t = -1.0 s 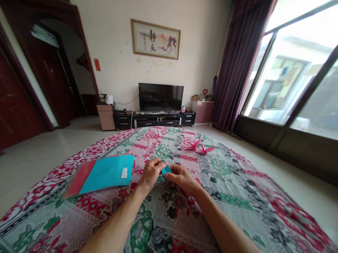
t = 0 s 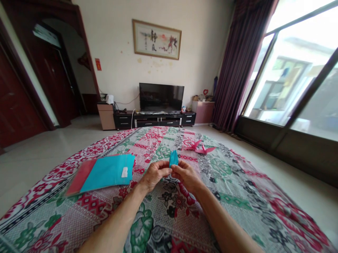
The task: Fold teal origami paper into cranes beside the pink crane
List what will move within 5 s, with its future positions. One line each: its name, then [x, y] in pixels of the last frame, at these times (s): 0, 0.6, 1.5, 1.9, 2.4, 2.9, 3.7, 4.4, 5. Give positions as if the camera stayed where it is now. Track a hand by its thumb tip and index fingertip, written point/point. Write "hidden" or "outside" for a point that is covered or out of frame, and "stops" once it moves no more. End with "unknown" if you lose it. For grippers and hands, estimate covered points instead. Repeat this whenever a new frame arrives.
teal origami crane: [174, 160] [172, 160] [175, 163] [173, 164] [170, 166] [171, 167] [171, 165] [169, 165] [169, 163]
left hand: [173, 170]/[174, 166] [170, 168]/[173, 164] [172, 169]/[174, 169] [170, 164]/[171, 164] [168, 162]/[168, 163] [167, 160]/[166, 163] [168, 164]/[169, 163] stops

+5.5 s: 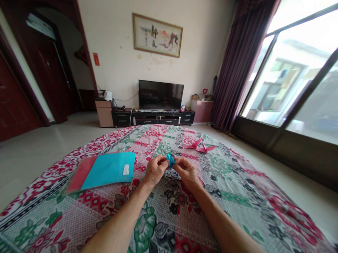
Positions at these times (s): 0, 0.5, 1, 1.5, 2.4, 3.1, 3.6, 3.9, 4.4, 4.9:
left hand: [170, 161]/[169, 162] [170, 163]/[171, 162] [169, 162]/[170, 161] [170, 162]/[170, 162] [167, 162]/[166, 154] [169, 157]/[167, 150] [165, 155]/[167, 160] [164, 153]/[166, 160] [165, 155]/[166, 161] [166, 158]/[167, 162]
right hand: [174, 165]/[175, 165] [174, 165]/[175, 161] [177, 164]/[178, 164] [178, 162]/[179, 163] [174, 162]/[174, 163] [174, 165]/[175, 160] [174, 165]/[176, 161] [173, 166]/[176, 161] [174, 166]/[176, 163] [173, 164]/[168, 163]

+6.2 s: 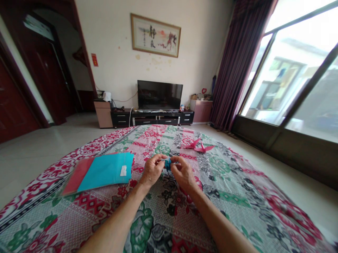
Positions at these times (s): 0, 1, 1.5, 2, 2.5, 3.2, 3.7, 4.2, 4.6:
left hand: [165, 162]/[167, 159] [165, 163]/[167, 159] [166, 163]/[167, 159] [168, 165]/[169, 163] [166, 165]/[168, 163] [165, 166]/[166, 164] [164, 167]/[166, 165] [163, 167]/[168, 165] [161, 168]/[166, 166]

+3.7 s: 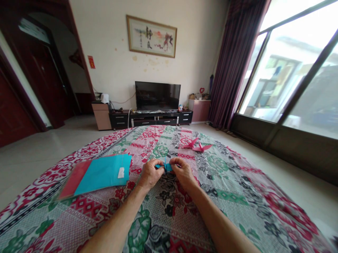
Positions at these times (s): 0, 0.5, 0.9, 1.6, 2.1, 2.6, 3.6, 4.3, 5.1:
left hand: [162, 168]/[164, 165] [161, 168]/[165, 166] [159, 169]/[164, 167] [157, 168]/[164, 167] [157, 168]/[163, 166] [156, 168]/[162, 166] [159, 166]/[164, 161] [167, 169]/[167, 160] [164, 165]/[164, 162]

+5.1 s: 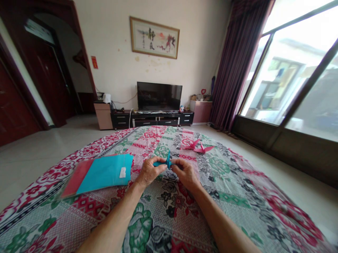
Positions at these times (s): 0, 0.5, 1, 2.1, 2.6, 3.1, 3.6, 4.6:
teal origami crane: [168, 162] [169, 163] [173, 165] [172, 170] [172, 171] [173, 171] [173, 172] [173, 174]

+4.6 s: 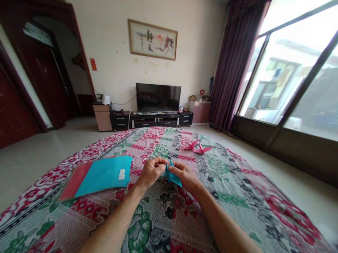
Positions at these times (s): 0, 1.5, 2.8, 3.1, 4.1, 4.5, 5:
right hand: [169, 167]/[169, 170] [172, 164]/[170, 167] [174, 163]/[171, 166] [173, 164]/[172, 167] [170, 167]/[168, 170] [175, 162]/[170, 159] [175, 162]/[171, 161]

